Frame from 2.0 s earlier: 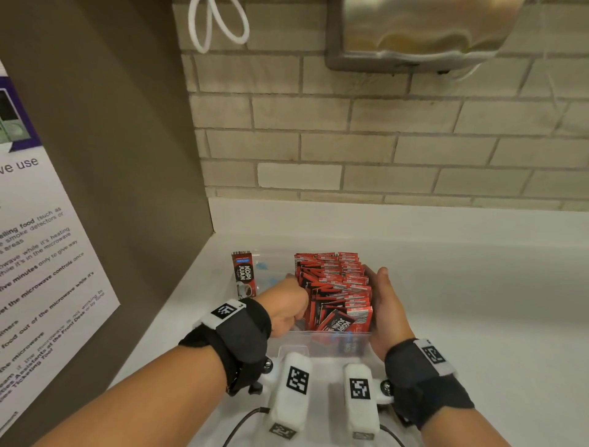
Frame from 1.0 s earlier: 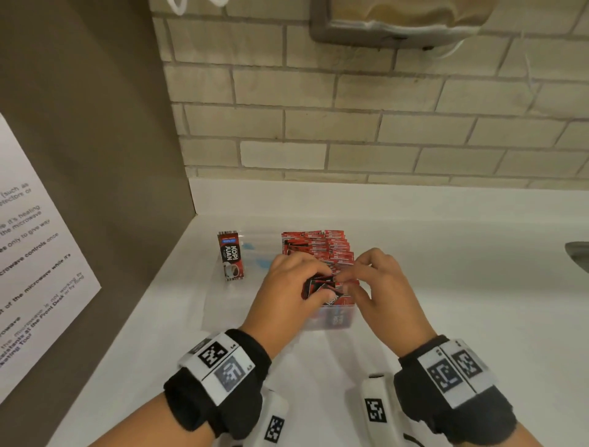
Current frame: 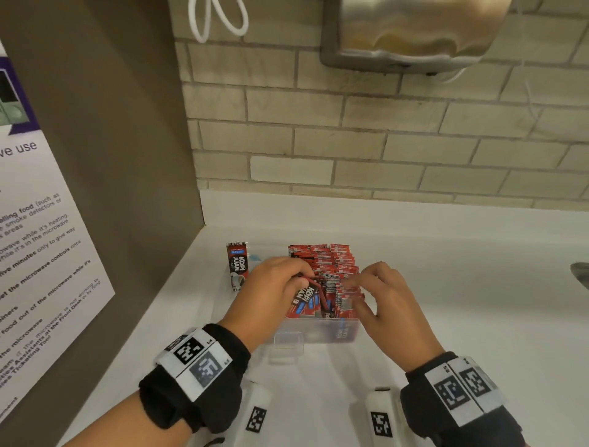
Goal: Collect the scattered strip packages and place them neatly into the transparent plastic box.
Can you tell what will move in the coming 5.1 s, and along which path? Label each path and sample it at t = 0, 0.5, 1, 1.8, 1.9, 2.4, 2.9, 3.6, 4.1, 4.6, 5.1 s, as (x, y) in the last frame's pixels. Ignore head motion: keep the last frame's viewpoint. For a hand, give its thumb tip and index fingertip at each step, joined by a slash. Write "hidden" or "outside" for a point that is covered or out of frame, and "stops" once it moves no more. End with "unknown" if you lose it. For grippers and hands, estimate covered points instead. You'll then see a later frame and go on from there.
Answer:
bunch of red coffee sachets: (306, 298) (265, 250) (226, 226) (216, 225) (214, 225) (216, 223) (195, 213) (150, 188) (137, 177) (154, 180) (165, 199)
red and black Kopi Juan sachet: hidden (272, 246) (241, 218) (235, 206) (237, 210) (262, 230) (248, 218) (249, 238) (241, 263) stops
left hand: (306, 274)/(313, 271) (261, 215)/(259, 201) (225, 223)/(254, 211) (234, 216)/(244, 202) (231, 214)/(243, 200) (241, 213)/(247, 206) (232, 235)/(226, 210) (133, 161)/(166, 173) (156, 162)/(158, 174) (173, 165)/(170, 171) (186, 194)/(187, 194)
right hand: (354, 298)/(344, 288) (248, 273)/(264, 216) (219, 241)/(231, 206) (219, 232)/(232, 212) (227, 227)/(236, 210) (270, 222)/(257, 215) (263, 214)/(258, 198) (252, 232)/(249, 224) (249, 252)/(245, 248) (247, 252)/(253, 244) (257, 244)/(257, 242)

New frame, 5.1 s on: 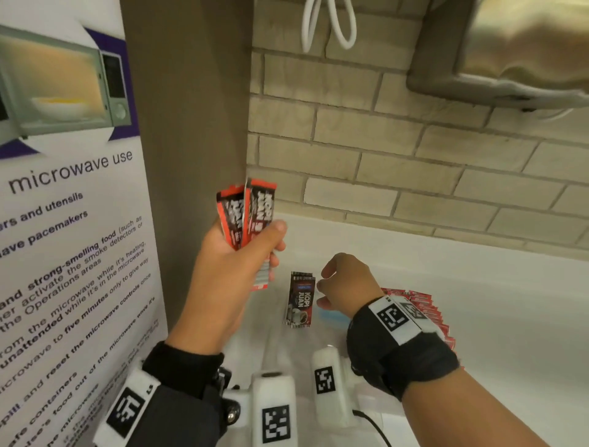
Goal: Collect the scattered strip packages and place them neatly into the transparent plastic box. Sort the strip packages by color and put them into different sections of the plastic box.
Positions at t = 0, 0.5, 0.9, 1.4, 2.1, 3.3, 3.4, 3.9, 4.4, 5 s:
transparent plastic box: (341, 339) (341, 339) (377, 365) outside outside stops
bunch of red coffee sachets: (250, 229) (243, 333) (259, 357) (245, 441) (246, 401) (190, 355) (234, 343) (248, 394) (254, 403) (253, 402)
red and black Kopi Juan sachet: hidden hidden hidden hidden (270, 395) (279, 391) (301, 389) (307, 375) (303, 370) (298, 361)
left hand: (284, 228)/(276, 224) (269, 327)/(264, 324) (280, 346)/(280, 340) (272, 420)/(275, 409) (265, 365)/(290, 352) (261, 360)/(227, 334) (293, 356)/(264, 326) (292, 409)/(271, 391) (296, 419)/(278, 386) (294, 416)/(276, 389)
right hand: (325, 283)/(325, 280) (508, 336)/(487, 326) (474, 343)/(428, 345) (533, 424)/(463, 413) (260, 446)/(277, 390) (308, 405)/(301, 403) (301, 393)/(300, 379) (316, 391)/(313, 365) (298, 392)/(309, 373) (285, 386)/(296, 379)

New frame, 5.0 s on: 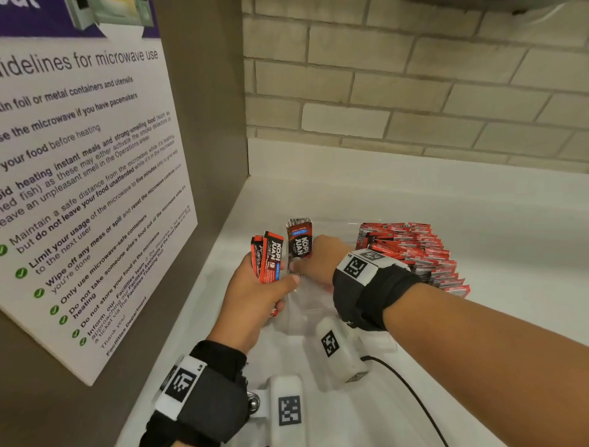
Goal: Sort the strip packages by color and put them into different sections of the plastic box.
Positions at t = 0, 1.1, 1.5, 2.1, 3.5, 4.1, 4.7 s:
bunch of red coffee sachets: (267, 265) (259, 245) (252, 239) (241, 226) (271, 269) (261, 266) (265, 253)
red and black Kopi Juan sachet: hidden (281, 238) (297, 215) (302, 216) (303, 254) (299, 252) (308, 265)
left hand: (297, 272)/(283, 257) (277, 238)/(285, 218) (262, 224)/(268, 208) (275, 236)/(259, 209) (296, 287)/(295, 268) (291, 261)/(285, 264) (287, 241)/(294, 220)
right hand: (291, 263)/(300, 259) (279, 230)/(286, 235) (296, 224)/(302, 211) (309, 224)/(309, 171) (296, 275)/(306, 276) (298, 285)/(307, 283) (287, 235)/(290, 225)

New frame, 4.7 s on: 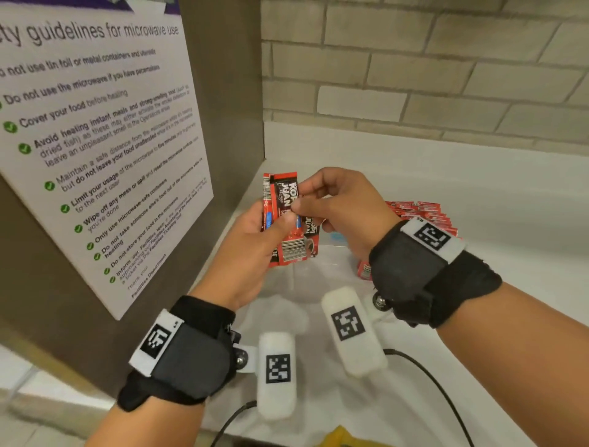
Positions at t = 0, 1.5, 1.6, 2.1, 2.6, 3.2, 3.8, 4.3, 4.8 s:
bunch of red coffee sachets: (272, 219) (282, 239) (282, 239) (284, 240) (262, 230) (264, 197) (291, 205) (306, 187) (312, 234)
red and black Kopi Juan sachet: (290, 215) (311, 232) (309, 234) (308, 229) (307, 229) (308, 231) (308, 231) (308, 231) hidden
left hand: (293, 209)/(300, 190) (307, 257)/(301, 229) (307, 257)/(305, 230) (301, 263)/(302, 225) (279, 233)/(269, 217) (266, 200)/(272, 191) (295, 214)/(313, 205) (287, 173)/(287, 165) (304, 251)/(294, 205)
right hand: (294, 204)/(296, 195) (310, 247)/(318, 239) (312, 252)/(318, 247) (302, 246)/(312, 251) (302, 241)/(312, 234) (323, 196)/(335, 178) (302, 178)/(296, 161) (308, 203)/(316, 199) (308, 254)/(313, 250)

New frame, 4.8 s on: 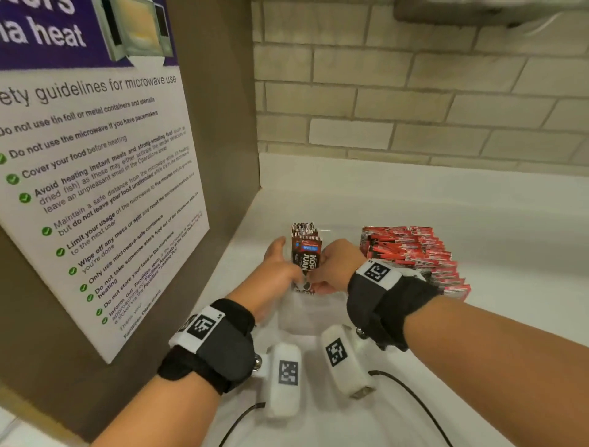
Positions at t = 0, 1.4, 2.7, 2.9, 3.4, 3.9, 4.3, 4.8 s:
bunch of red coffee sachets: hidden hidden (391, 281) (377, 264) (325, 192) (290, 194) (299, 193) (262, 181)
red and black Kopi Juan sachet: hidden hidden hidden hidden (336, 188) (362, 182) (350, 182) (312, 192)
left hand: (301, 280)/(289, 233) (284, 249)/(278, 204) (395, 258)/(397, 256) (378, 231)/(378, 229) (335, 188)/(344, 179) (295, 179)/(313, 176) (340, 215)/(333, 209) (285, 191)/(289, 186)
right hand: (305, 281)/(310, 278) (305, 269)/(320, 269) (405, 274)/(402, 241) (388, 255)/(403, 201) (324, 208)/(329, 192) (343, 197)/(367, 190) (374, 178)/(349, 186) (343, 182)/(328, 168)

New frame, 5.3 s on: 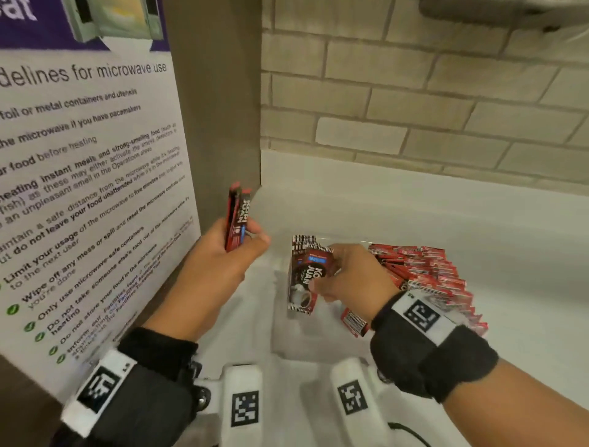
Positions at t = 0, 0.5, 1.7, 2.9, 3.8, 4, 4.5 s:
bunch of red coffee sachets: (237, 218) (257, 260) (253, 241) (237, 205) (265, 266) (269, 261) (272, 255)
red and black Kopi Juan sachet: hidden hidden hidden (308, 205) (301, 288) stops
left hand: (266, 235)/(261, 232) (286, 283)/(271, 274) (274, 274)/(267, 245) (308, 239)/(292, 208) (282, 279)/(285, 255) (290, 273)/(289, 252) (294, 266)/(288, 238)
right hand: (308, 286)/(313, 275) (305, 303)/(317, 285) (292, 316)/(310, 283) (335, 221)/(309, 198) (303, 298)/(307, 300) (299, 294)/(307, 283) (298, 295)/(303, 291)

